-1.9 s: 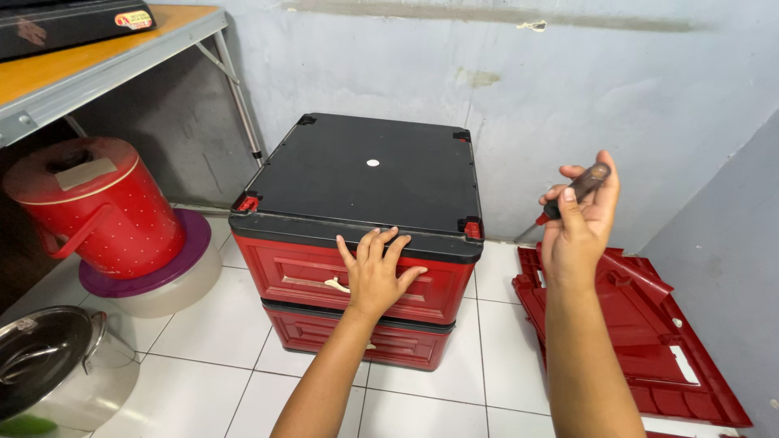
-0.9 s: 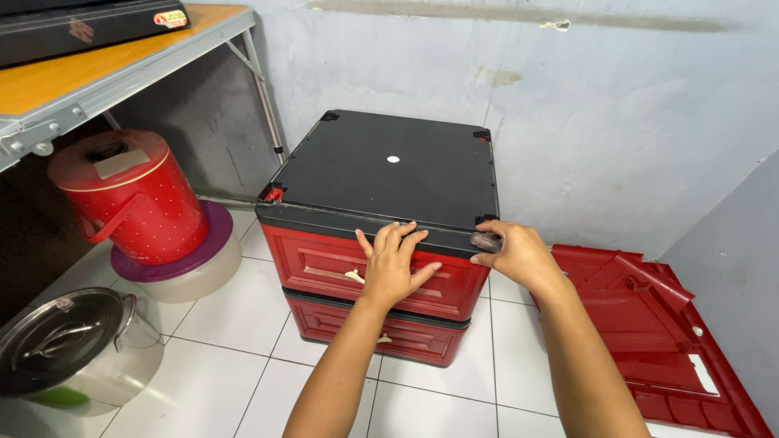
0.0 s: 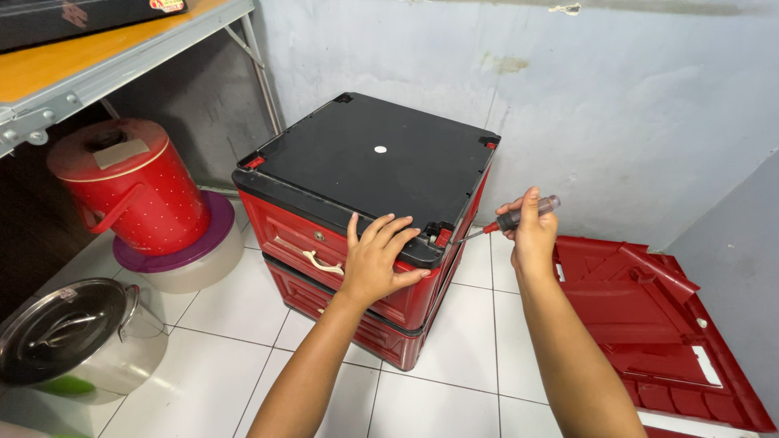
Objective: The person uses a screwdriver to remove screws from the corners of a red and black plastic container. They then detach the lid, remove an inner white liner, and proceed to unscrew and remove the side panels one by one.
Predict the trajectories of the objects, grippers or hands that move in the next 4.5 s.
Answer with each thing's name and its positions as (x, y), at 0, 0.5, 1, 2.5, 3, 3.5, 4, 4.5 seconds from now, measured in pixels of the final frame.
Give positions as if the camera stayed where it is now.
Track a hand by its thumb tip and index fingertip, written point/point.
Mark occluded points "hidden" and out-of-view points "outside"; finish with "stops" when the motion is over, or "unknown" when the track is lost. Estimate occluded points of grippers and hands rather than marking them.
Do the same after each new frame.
screwdriver with red and black handle: (505, 221) (506, 228) (503, 230) (465, 180) (465, 179) (491, 207) (472, 194) (502, 195)
right hand: (536, 189)/(515, 209) (546, 203)/(520, 219) (543, 206)/(518, 220) (453, 184)/(474, 135) (458, 183)/(465, 149) (495, 197)/(507, 180) (467, 178)/(468, 162) (530, 186)/(518, 178)

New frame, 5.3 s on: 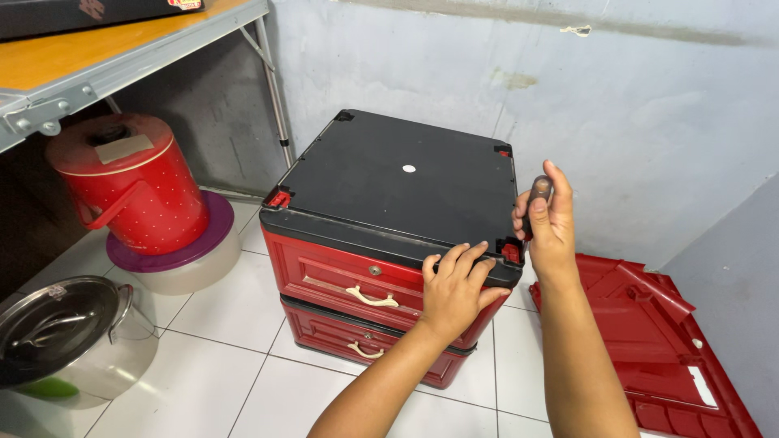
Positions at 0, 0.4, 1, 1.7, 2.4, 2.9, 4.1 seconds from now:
screwdriver with red and black handle: (532, 214) (533, 218) (551, 226) (567, 236) (473, 270) (497, 259) (405, 239)
red plastic drawer cabinet: (392, 252) (394, 251) (394, 251) (394, 251) (377, 255) (387, 255) (412, 266)
black square lid: (403, 183) (407, 182) (407, 182) (407, 182) (388, 185) (394, 185) (415, 193)
left hand: (508, 292)/(489, 262) (506, 289)/(492, 260) (501, 293)/(492, 263) (494, 290)/(486, 260) (261, 206)/(252, 200) (283, 221)/(271, 209) (385, 291)/(342, 245)
right hand: (538, 199)/(546, 163) (520, 205)/(551, 172) (546, 210)/(582, 185) (540, 219)/(575, 198) (455, 287)/(463, 263) (477, 275)/(492, 255) (417, 230)/(420, 219)

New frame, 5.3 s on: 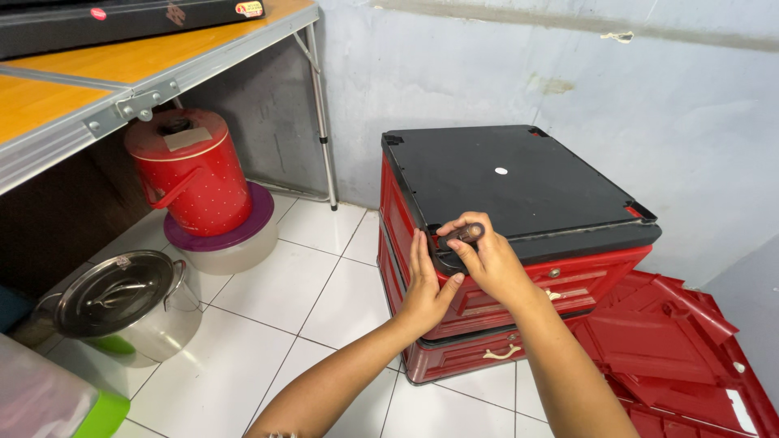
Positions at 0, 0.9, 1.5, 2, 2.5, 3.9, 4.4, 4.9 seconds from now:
screwdriver with red and black handle: (459, 236) (475, 230) (461, 241) (560, 199) (625, 199) (625, 223) (623, 229) (627, 233)
red plastic drawer cabinet: (497, 254) (497, 254) (497, 254) (497, 254) (497, 254) (476, 236) stops
black square lid: (505, 184) (505, 184) (505, 184) (505, 184) (506, 186) (481, 173) stops
left hand: (461, 276)/(418, 235) (463, 276)/(419, 234) (463, 278)/(421, 234) (459, 264)/(423, 227) (452, 259)/(419, 230) (379, 208)/(371, 191) (381, 209)/(361, 182) (382, 208)/(363, 180)
right hand: (452, 242)/(459, 224) (479, 223)/(490, 208) (455, 247)/(463, 227) (584, 206)/(597, 201) (625, 219)/(641, 213) (599, 230)/(606, 215) (598, 231)/(610, 217) (605, 234)/(603, 236)

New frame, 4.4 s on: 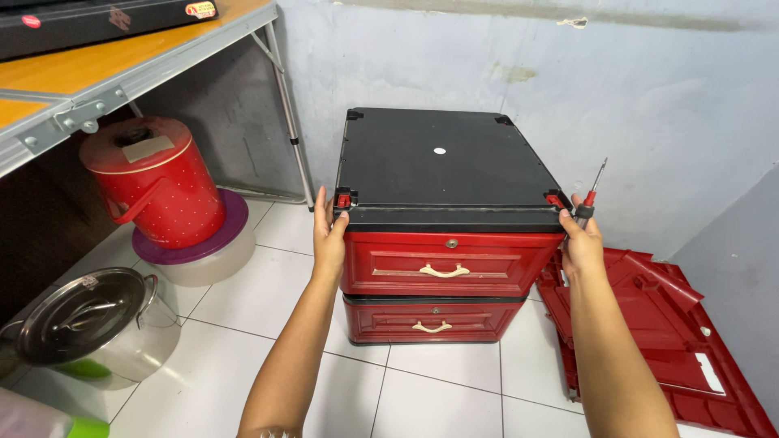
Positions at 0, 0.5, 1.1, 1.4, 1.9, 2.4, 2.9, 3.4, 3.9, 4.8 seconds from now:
screwdriver with red and black handle: (587, 207) (591, 210) (603, 209) (624, 217) outside outside outside outside outside (597, 269)
black square lid: (443, 164) (443, 162) (448, 143) (465, 136) (595, 192) (753, 243) (734, 293) (703, 328) (706, 331) (651, 338)
left hand: (345, 213)/(322, 187) (346, 212)/(324, 184) (342, 215)/(319, 183) (361, 217)/(340, 183) (490, 261)/(469, 227) (644, 300)/(618, 261) (617, 333)/(597, 301) (595, 351)/(583, 324) (615, 385)/(609, 349) (441, 274)/(422, 246)
right hand: (563, 212)/(573, 196) (570, 213)/(569, 215) (579, 213)/(580, 209) (601, 221)/(601, 211) (741, 308)/(742, 294) outside outside outside outside (587, 285)/(581, 280)

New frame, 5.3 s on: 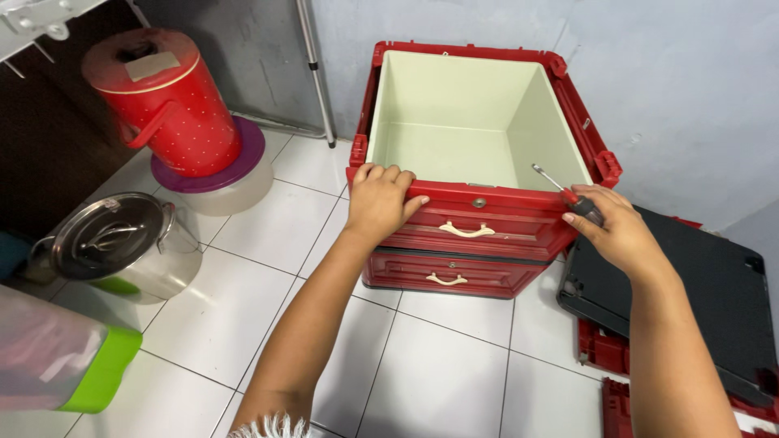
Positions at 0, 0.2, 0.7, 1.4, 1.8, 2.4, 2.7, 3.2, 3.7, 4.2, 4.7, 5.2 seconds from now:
screwdriver with red and black handle: (577, 202) (586, 196) (608, 195) (607, 216) (605, 194) (620, 205) (616, 191) (614, 186) (611, 186) (599, 201) (603, 207) (602, 222)
white drawer with red front: (469, 140) (476, 138) (474, 152) (477, 156) (474, 144) (477, 170) (479, 167) (478, 181) (474, 182) (470, 186) (466, 204) (457, 229)
left hand: (426, 198)/(409, 181) (427, 200)/(411, 183) (388, 189)/(382, 171) (380, 233)/(381, 186) (384, 204)/(379, 172) (378, 195)/(365, 171) (382, 189)/(389, 174) (387, 180)/(379, 164) (386, 173)/(387, 160) (379, 182)/(381, 159) (371, 186)/(370, 177) (366, 192)/(364, 181)
right hand: (567, 217)/(572, 191) (573, 210)/(581, 196) (594, 207)/(602, 190) (599, 236)/(593, 216) (594, 214)/(594, 197) (611, 224)/(611, 211) (604, 204)/(603, 195) (600, 200)/(597, 192) (600, 198)/(594, 187) (587, 216)/(584, 210) (586, 226)/(585, 217) (585, 248)/(579, 233)

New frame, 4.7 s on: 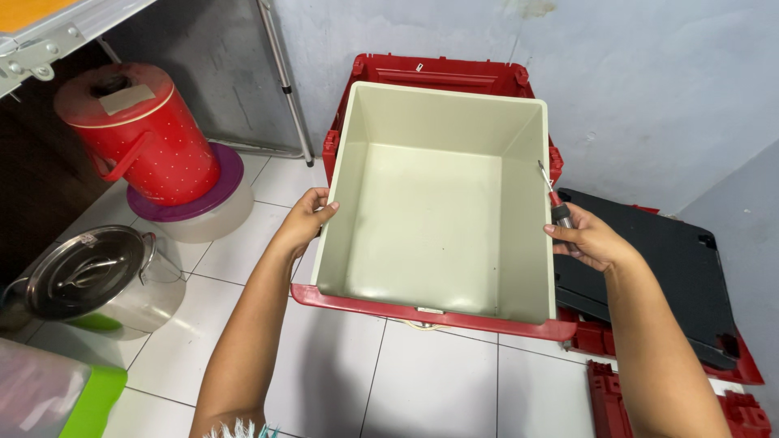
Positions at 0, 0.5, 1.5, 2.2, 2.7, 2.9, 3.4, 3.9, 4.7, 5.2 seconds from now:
screwdriver with red and black handle: (557, 207) (558, 221) (569, 269) (544, 285) (509, 316) (463, 295) (356, 270) (287, 223) (271, 235) (300, 269)
white drawer with red front: (436, 213) (428, 240) (423, 298) (414, 306) (377, 314) (339, 308) (246, 303) (178, 289) (174, 215) (204, 178)
left hand: (338, 204)/(337, 196) (334, 211)/(331, 199) (312, 296)/(328, 274) (308, 291)/(322, 266) (270, 304)/(279, 283) (235, 311)/(245, 288) (130, 343)/(135, 316) (66, 364)/(65, 338) (160, 280)/(133, 282) (204, 226)/(182, 225)
right hand: (545, 225)/(543, 217) (546, 246)/(540, 232) (556, 300)/(548, 293) (537, 312)/(516, 283) (504, 340)/(494, 328) (456, 316)/(459, 311) (348, 288)/(355, 279) (283, 237)/(283, 228) (273, 249)/(265, 225) (303, 283)/(296, 268)

